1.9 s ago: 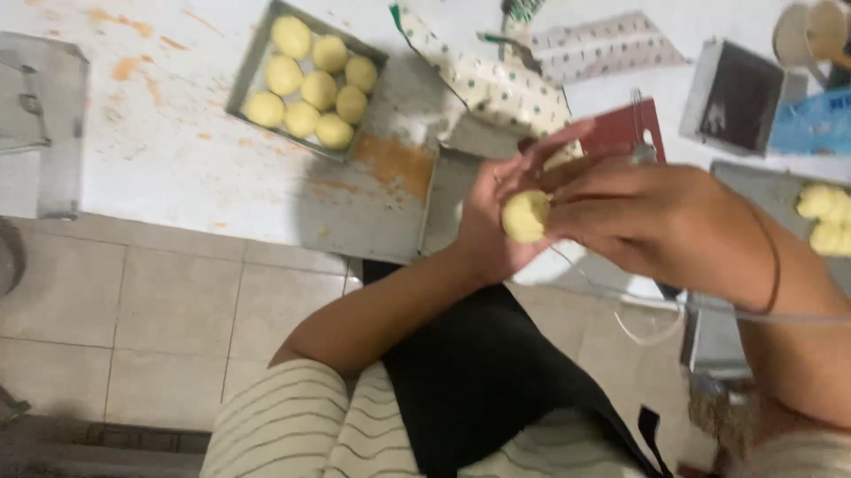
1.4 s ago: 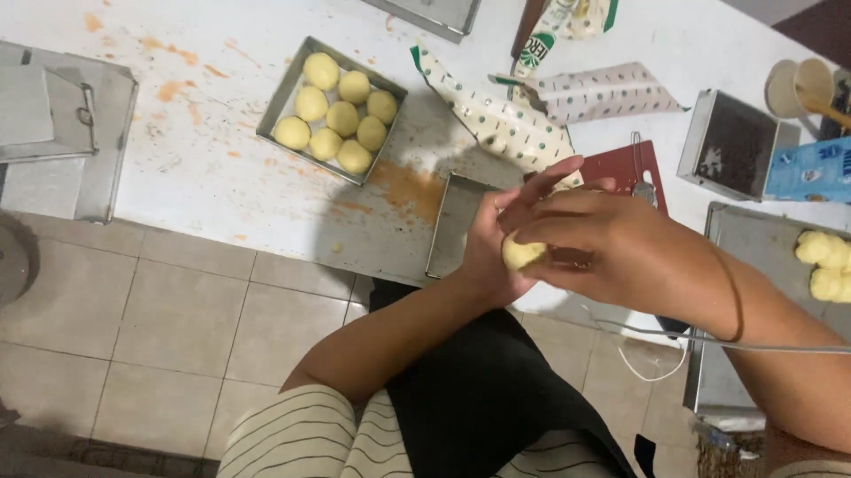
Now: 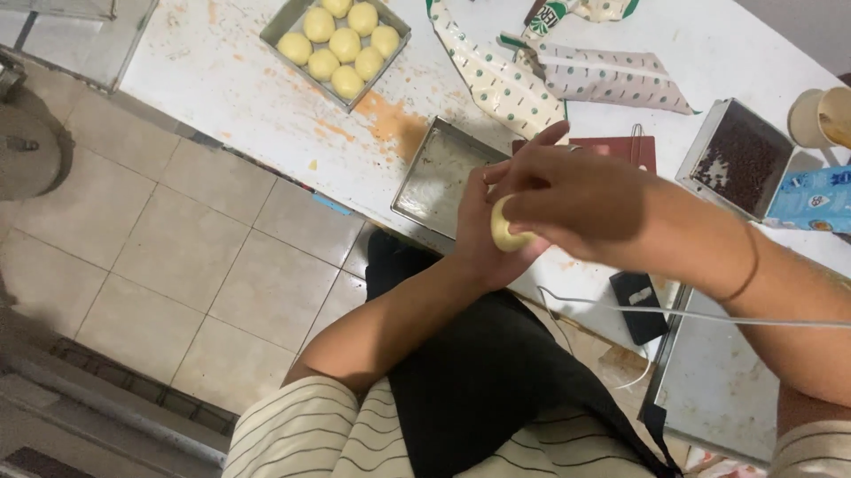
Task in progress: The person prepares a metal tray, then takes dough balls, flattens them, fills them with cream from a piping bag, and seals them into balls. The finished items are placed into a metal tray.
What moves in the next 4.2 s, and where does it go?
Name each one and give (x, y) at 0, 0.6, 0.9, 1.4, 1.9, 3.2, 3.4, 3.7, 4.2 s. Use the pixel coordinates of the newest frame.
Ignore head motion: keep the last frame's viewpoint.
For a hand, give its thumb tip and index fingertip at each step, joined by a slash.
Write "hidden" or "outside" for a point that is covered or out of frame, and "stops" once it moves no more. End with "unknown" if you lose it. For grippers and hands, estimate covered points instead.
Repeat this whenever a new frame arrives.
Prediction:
yellow dough ball: (512, 223) (493, 203) (481, 191) (475, 180) (478, 183) (490, 165) (495, 162) (484, 154) (483, 167)
left hand: (512, 165)/(565, 129) (501, 149)/(549, 114) (479, 144)/(530, 109) (476, 135)/(524, 104) (477, 137)/(531, 101) (479, 129)/(526, 102) (478, 126)/(531, 97) (477, 119)/(535, 87) (482, 114)/(539, 84)
right hand: (525, 208)/(522, 226) (493, 190)/(490, 197) (494, 199)/(482, 169) (503, 171)/(471, 163) (486, 172)/(501, 188) (518, 164)/(497, 162) (499, 189)/(505, 158) (499, 167)/(491, 183) (512, 170)/(473, 166)

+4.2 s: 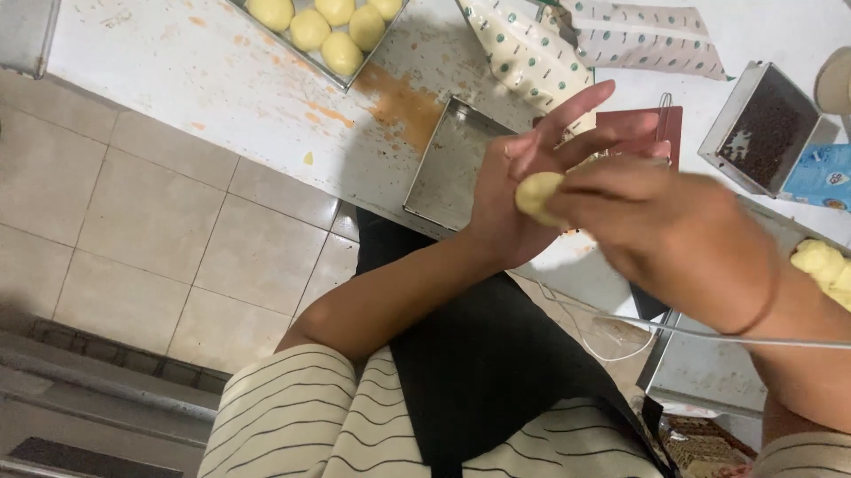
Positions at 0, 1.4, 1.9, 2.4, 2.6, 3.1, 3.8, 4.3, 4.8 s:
yellow dough ball: (541, 198) (541, 199) (578, 201) (564, 184) (550, 187) (539, 189) (511, 168) (509, 171) (506, 177)
left hand: (541, 132)/(611, 91) (527, 139)/(598, 109) (542, 132)/(580, 99) (583, 182)/(593, 113) (595, 227)/(578, 111) (524, 164)/(571, 96) (495, 108)/(552, 77) (483, 119)/(540, 80) (485, 118)/(549, 81)
right hand: (580, 209)/(537, 206) (574, 199)/(545, 205) (618, 205)/(619, 185) (597, 179)/(599, 160) (585, 183)/(587, 159) (542, 211)/(545, 196) (520, 202)/(505, 184) (530, 171)/(510, 181) (520, 193)/(516, 176)

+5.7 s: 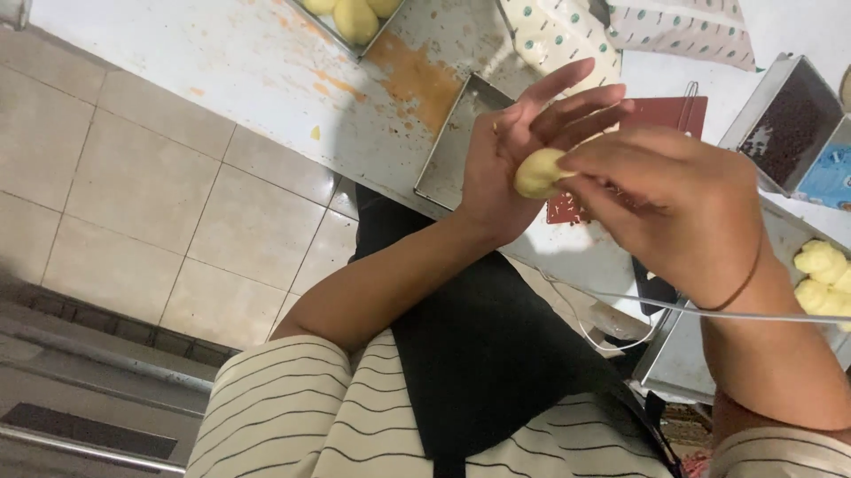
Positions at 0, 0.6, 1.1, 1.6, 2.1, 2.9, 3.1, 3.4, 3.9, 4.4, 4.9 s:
yellow dough ball: (543, 173) (548, 158) (551, 159) (548, 177) (542, 181) (532, 180) (533, 185) (547, 192) (533, 176) (536, 168) (551, 168)
left hand: (524, 106)/(589, 68) (534, 106)/(599, 77) (568, 154)/(599, 85) (532, 123)/(603, 91) (530, 133)/(589, 103) (505, 140)/(569, 90) (511, 138)/(575, 88) (511, 140)/(582, 93) (513, 132)/(579, 83) (516, 126)/(579, 81) (535, 130)/(593, 79)
right hand: (562, 180)/(569, 170) (563, 172)/(558, 151) (609, 172)/(580, 166) (623, 190)/(590, 190) (530, 199)/(563, 185) (538, 194)/(530, 187) (555, 188)/(531, 186) (576, 211)/(566, 188) (560, 200)/(548, 172) (560, 171)/(545, 183) (579, 166)/(568, 175)

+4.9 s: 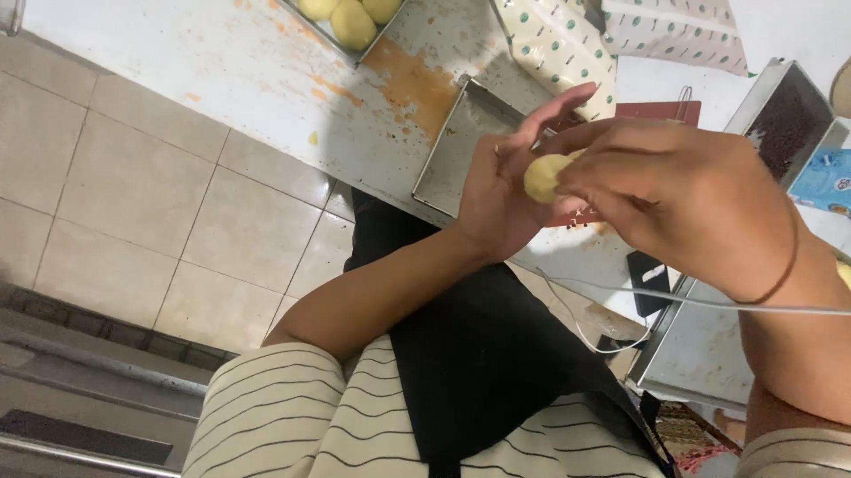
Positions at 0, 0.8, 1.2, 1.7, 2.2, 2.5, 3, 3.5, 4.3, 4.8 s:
yellow dough ball: (549, 178) (547, 174) (535, 176) (524, 177) (496, 183) (489, 182) (486, 179) (486, 184) (491, 191) (492, 189)
left hand: (533, 140)/(589, 90) (538, 140)/(586, 95) (591, 179)/(604, 106) (507, 181)/(514, 152) (491, 175)/(485, 146) (471, 144)/(474, 144) (477, 156)/(473, 159) (477, 173)/(478, 170) (487, 177)/(482, 174) (488, 175)/(486, 169)
right hand: (576, 177)/(566, 186) (591, 199)/(588, 186) (551, 184)/(538, 145) (539, 179)/(531, 155) (509, 185)/(512, 144) (506, 185)/(507, 142) (502, 179)/(501, 138) (500, 181)/(499, 141) (501, 185)/(500, 146) (504, 187)/(502, 145)

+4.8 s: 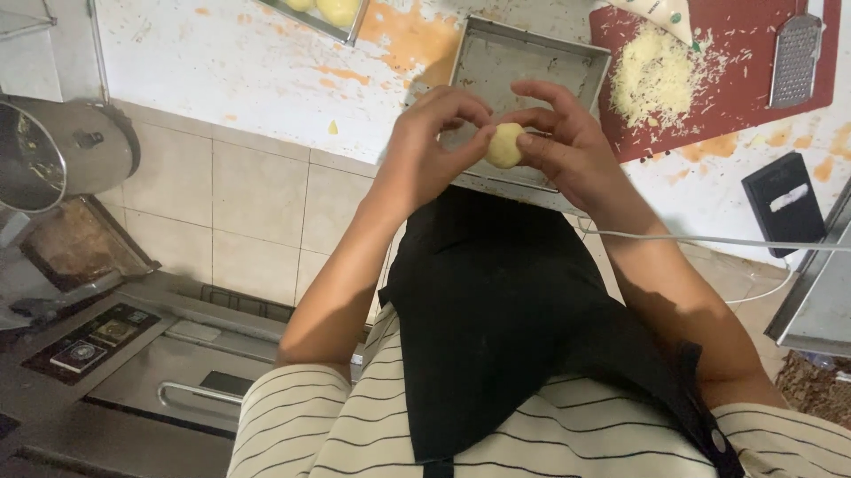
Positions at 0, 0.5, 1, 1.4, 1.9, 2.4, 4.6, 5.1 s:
yellow dough ball: (504, 145) (476, 110) (479, 90) (491, 83) (468, 99) stops
left hand: (491, 130)/(488, 125) (409, 123)/(411, 108) (411, 130)/(413, 119) (408, 132)/(412, 121) (399, 135)/(402, 123) (404, 132)/(407, 122) (387, 111)/(401, 90) (385, 106)/(400, 87)
right hand: (519, 138)/(513, 89) (483, 105)/(482, 75) (489, 83)/(481, 56) (479, 101)/(488, 48) (460, 122)/(462, 65) (465, 129)/(478, 60) unknown

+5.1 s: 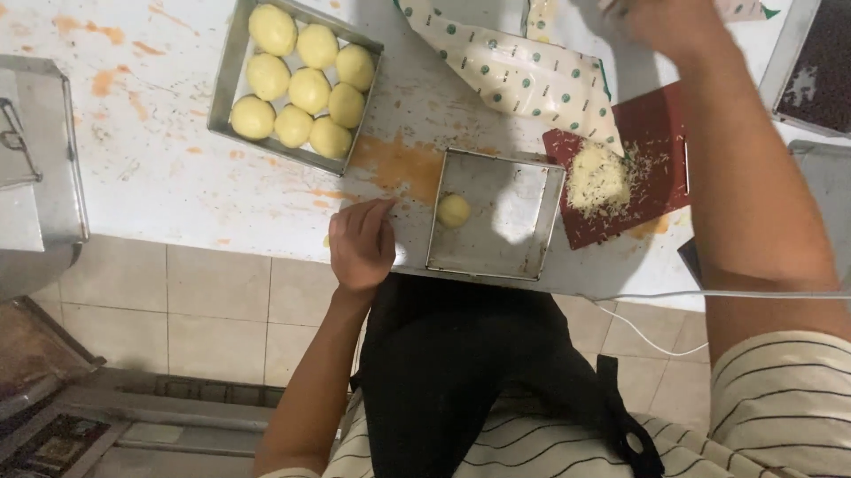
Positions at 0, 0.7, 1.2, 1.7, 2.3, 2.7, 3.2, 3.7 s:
pinkish piping bag with green dots: (729, 8) (586, 61) (590, 57) (567, 85) (553, 102) (554, 103) (551, 103) (557, 90)
right hand: (593, 24)/(606, 4) (515, 153)/(509, 128) (555, 108)/(514, 126) (528, 197)/(503, 171) (486, 176)/(491, 182) (488, 173)/(499, 183) (482, 179)/(492, 190) (490, 188)/(486, 185)

